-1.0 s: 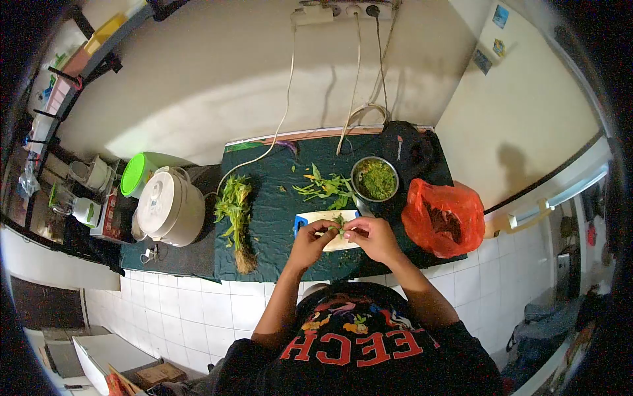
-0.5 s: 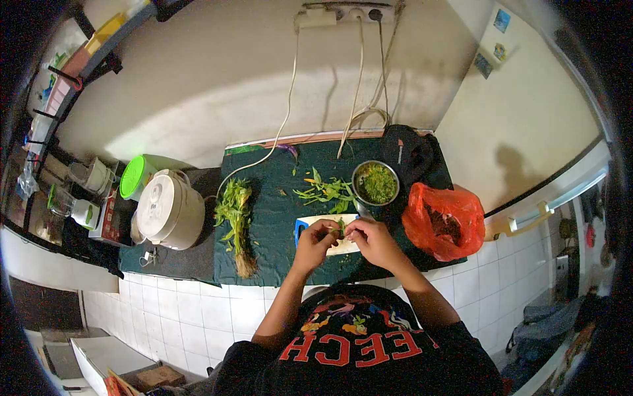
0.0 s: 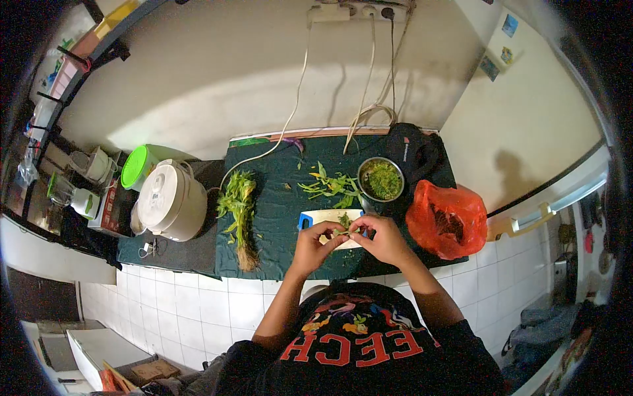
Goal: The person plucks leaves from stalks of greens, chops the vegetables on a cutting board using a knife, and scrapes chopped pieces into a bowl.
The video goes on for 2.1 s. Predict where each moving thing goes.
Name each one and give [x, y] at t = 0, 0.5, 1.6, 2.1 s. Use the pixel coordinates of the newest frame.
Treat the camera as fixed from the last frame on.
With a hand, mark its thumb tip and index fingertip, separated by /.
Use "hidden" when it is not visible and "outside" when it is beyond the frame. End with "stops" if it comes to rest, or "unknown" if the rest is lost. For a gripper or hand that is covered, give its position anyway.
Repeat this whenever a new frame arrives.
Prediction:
kitchen knife: [366, 206] [366, 206] [366, 206] [366, 235]
left hand: [345, 240]/[343, 231] [340, 235]/[339, 230] [330, 248]/[330, 244] [326, 233]/[327, 230]
right hand: [353, 237]/[354, 230] [352, 233]/[353, 228] [362, 253]/[366, 241] [372, 263]/[383, 255]

